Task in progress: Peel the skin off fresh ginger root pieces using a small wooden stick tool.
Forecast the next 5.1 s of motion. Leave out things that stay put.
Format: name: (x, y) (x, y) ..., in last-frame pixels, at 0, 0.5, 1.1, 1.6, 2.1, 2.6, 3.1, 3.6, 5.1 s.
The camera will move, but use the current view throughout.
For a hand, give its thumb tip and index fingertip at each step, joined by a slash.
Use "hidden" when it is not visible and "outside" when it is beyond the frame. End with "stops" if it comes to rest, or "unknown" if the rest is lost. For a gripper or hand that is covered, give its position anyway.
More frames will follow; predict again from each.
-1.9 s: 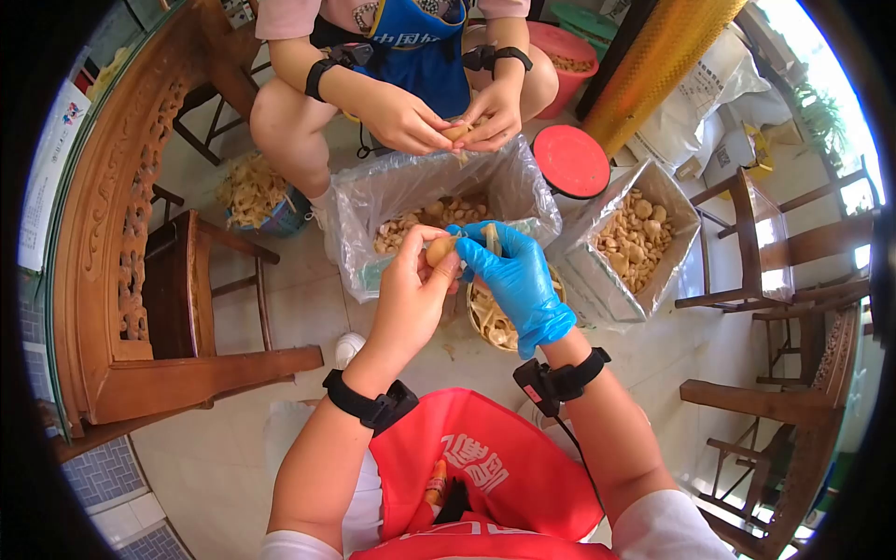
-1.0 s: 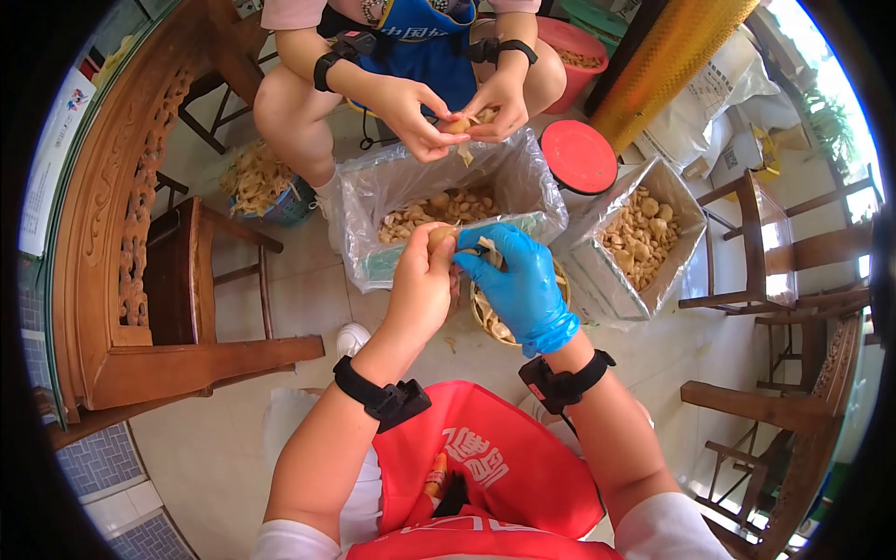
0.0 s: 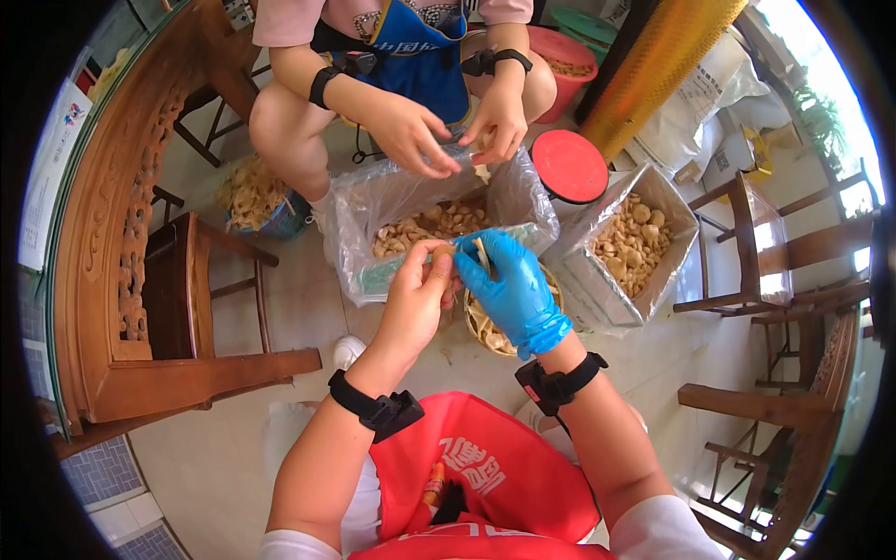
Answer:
small tan garlic clove cluster: (444, 253) (457, 255) (434, 251) (429, 242) (458, 259) (483, 274) (459, 271) hidden hidden
tan garlic bulb with stick-like stem: (483, 256) (496, 280) (477, 253) (520, 273) (467, 252) (511, 301) (505, 299) (524, 291) (571, 260)
left hand: (453, 255)/(458, 254) (469, 262)/(463, 245) (443, 257)/(438, 243) (434, 250)/(433, 240) (450, 269)/(443, 256) (476, 285)/(476, 268) (469, 279)/(468, 264) (468, 269)/(470, 262) (527, 278)/(530, 262)
right hand: (460, 259)/(464, 246) (496, 243)/(484, 253) (451, 256)/(446, 253) (511, 232)/(503, 242) (452, 257)/(459, 256) (485, 261)/(480, 277) (476, 271)/(476, 282) (505, 240)/(496, 264) (571, 220)/(554, 215)

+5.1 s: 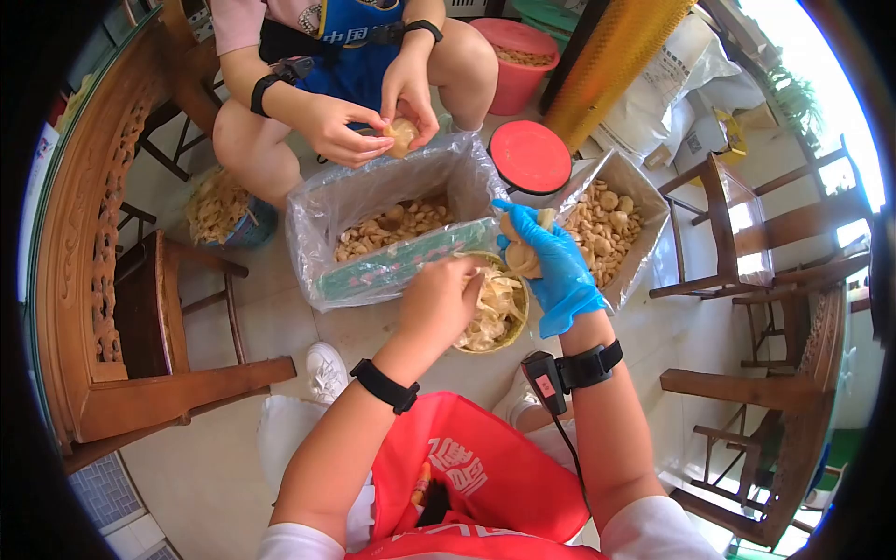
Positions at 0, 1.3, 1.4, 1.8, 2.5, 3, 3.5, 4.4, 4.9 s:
tan garlic bulb with stick-like stem: (524, 255) (465, 243) (460, 245) (457, 248) (480, 240) (442, 266) (430, 251) (408, 235) (427, 248)
left hand: (479, 276)/(482, 259) (427, 270)/(420, 248) (422, 270)/(414, 248) (425, 265)/(421, 257) (364, 239)/(335, 204) (454, 272)/(448, 252) (443, 261)/(435, 254) (416, 244)/(409, 225) (436, 264)/(430, 245)
right hand: (519, 213)/(503, 208) (423, 263)/(430, 240) (421, 262)/(427, 235) (421, 261)/(424, 251) (463, 205)/(467, 193) (461, 215)/(420, 217) (443, 247)/(448, 235) (464, 224)/(477, 200) (447, 256)/(451, 238)

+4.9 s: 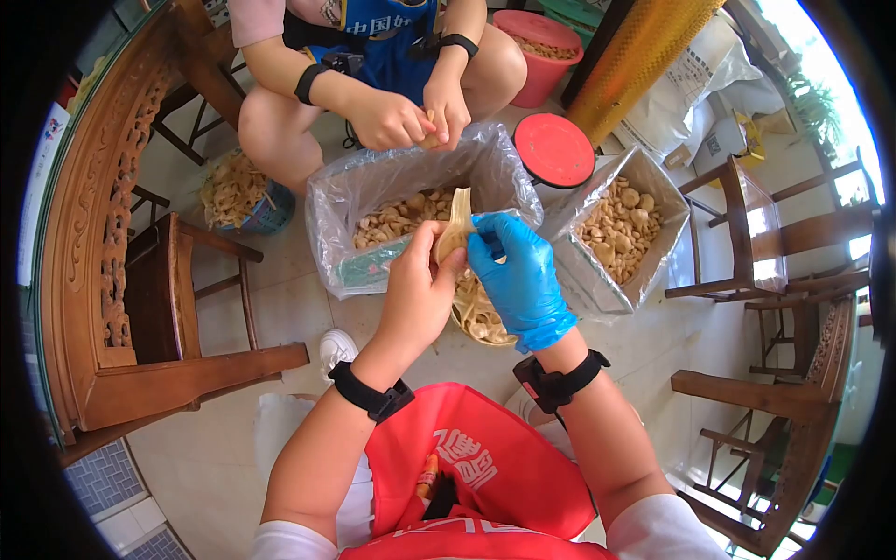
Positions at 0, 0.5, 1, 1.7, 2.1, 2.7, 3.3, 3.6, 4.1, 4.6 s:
tan garlic bulb with stick-like stem: (455, 237) (453, 245) (428, 233) (416, 233) (442, 244) (455, 236) (442, 235) (449, 247) (465, 256) (467, 253)
left hand: (463, 253)/(457, 234) (457, 252)/(452, 231) (430, 235)/(423, 218) (421, 230)/(420, 227) (451, 251)/(449, 237) (449, 240)/(453, 242) (457, 248)/(441, 230) (468, 268)/(457, 239) (481, 279)/(464, 241) (479, 272)/(474, 234)
right hand: (475, 246)/(479, 227) (473, 248)/(473, 236) (461, 249)/(454, 234) (501, 220)/(501, 206) (461, 239)/(462, 231) (479, 227)/(477, 235) (465, 230)/(472, 209) (458, 245)/(457, 235) (507, 209)/(505, 219) (488, 223)/(489, 230)

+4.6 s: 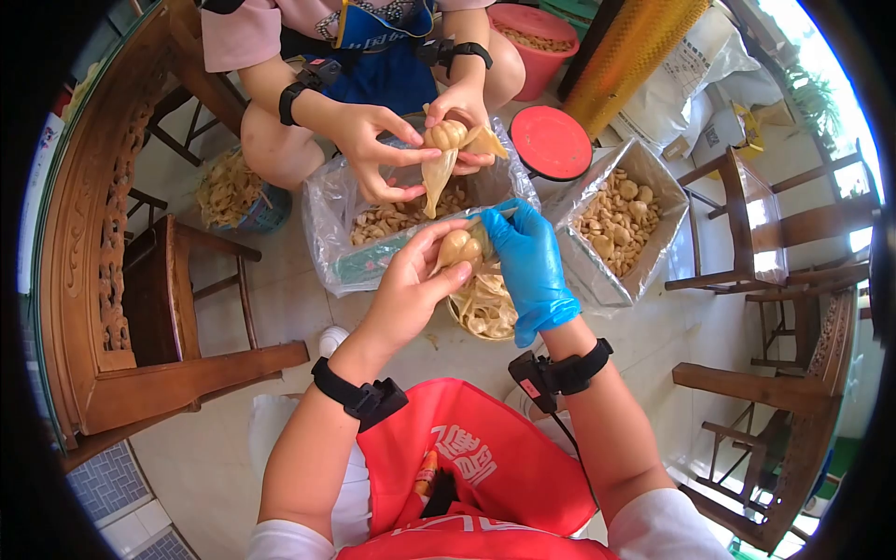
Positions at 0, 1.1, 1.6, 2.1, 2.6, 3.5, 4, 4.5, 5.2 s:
tan garlic bulb with stick-like stem: (461, 248) (458, 245) (472, 253) (433, 262) (429, 247) (433, 258) (452, 272) (449, 261) (426, 245)
left hand: (472, 267)/(467, 228) (466, 245)/(464, 232) (473, 259)/(472, 231) (442, 254)/(440, 241) (417, 225)/(431, 221) (459, 259)/(454, 242) (467, 286)/(458, 245) (470, 283)/(462, 240) (442, 245)/(442, 224)
right hand: (482, 217)/(482, 224) (489, 213)/(489, 221) (477, 236)/(479, 243) (514, 253)/(535, 256) (444, 267)/(452, 255) (464, 261)/(471, 254) (485, 270)/(492, 265) (506, 260)/(514, 254) (502, 249)/(511, 238)

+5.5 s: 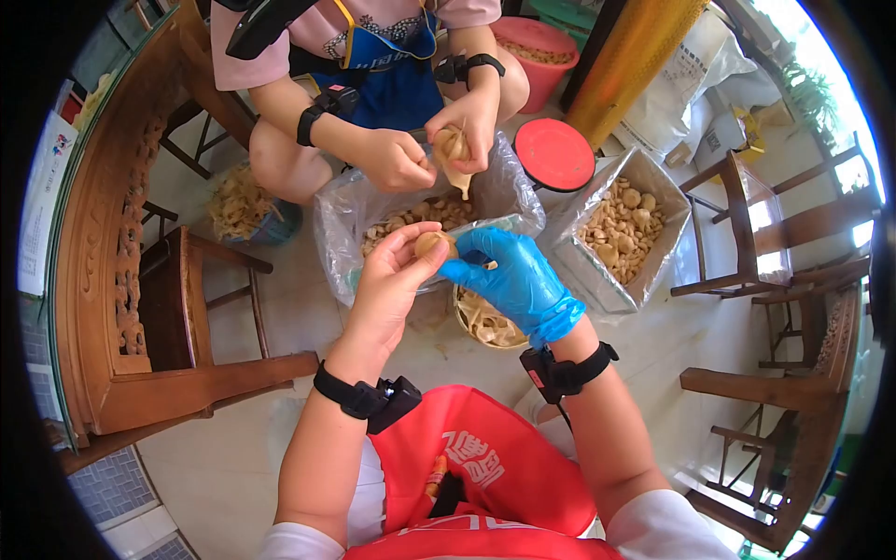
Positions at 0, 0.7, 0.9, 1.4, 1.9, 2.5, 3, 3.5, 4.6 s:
tan garlic bulb with stick-like stem: (433, 246) (439, 249) (446, 248) (441, 248) (453, 255) (449, 246) (449, 273) (429, 277) (455, 287)
left hand: (443, 244)/(440, 225) (421, 223)/(440, 228) (438, 230)/(456, 247) (452, 255)/(447, 241) (465, 261)/(457, 246) (461, 244)/(464, 230) (477, 255)/(468, 256) (459, 266)/(451, 265) (456, 281)/(445, 281)
right hand: (449, 270)/(461, 253) (452, 262)/(453, 215) (460, 266)/(460, 227) (465, 235)/(466, 222) (470, 237)/(470, 232) (517, 220)/(501, 222) (486, 223)/(479, 230) (458, 250)/(457, 245) (469, 272)/(475, 272)

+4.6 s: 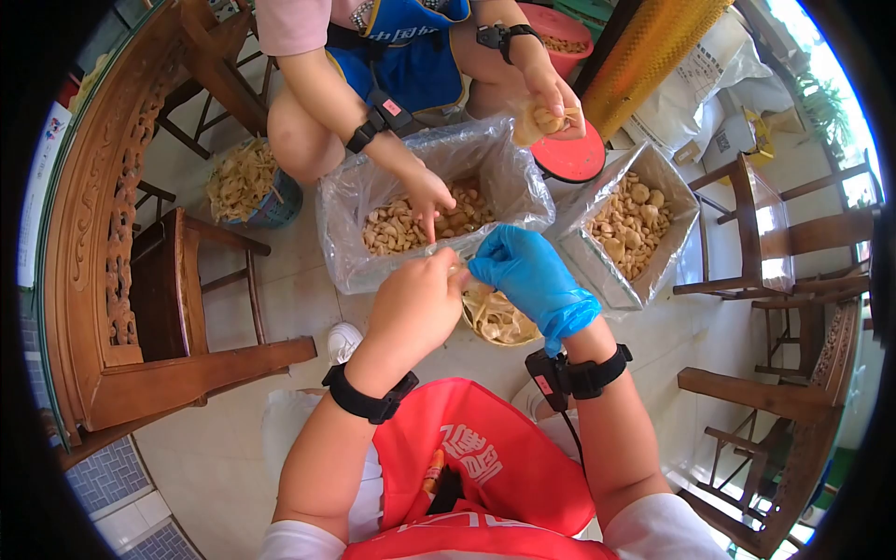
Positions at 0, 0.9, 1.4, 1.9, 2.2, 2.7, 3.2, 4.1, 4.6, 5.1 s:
tan garlic bulb with stick-like stem: (463, 279) (413, 249) (448, 235) (463, 239) (453, 238) (454, 235) (462, 249) (473, 254) (487, 258) (460, 237)
left hand: (464, 273)/(452, 271) (412, 203)/(398, 199) (461, 240)/(460, 222) (472, 248)/(470, 233) (454, 237)/(452, 222) (458, 239)/(453, 227) (465, 253)/(462, 243) (483, 266)/(479, 247) (494, 261)/(485, 247) (478, 240)/(472, 232)
right hand: (479, 264)/(485, 263) (499, 224)/(504, 217) (477, 231)/(474, 203) (476, 226)/(480, 223) (540, 200)/(530, 204) (462, 234)/(457, 221) (473, 230)/(471, 243) (483, 236)/(478, 254) (489, 222)/(479, 241) (478, 217)/(473, 214)

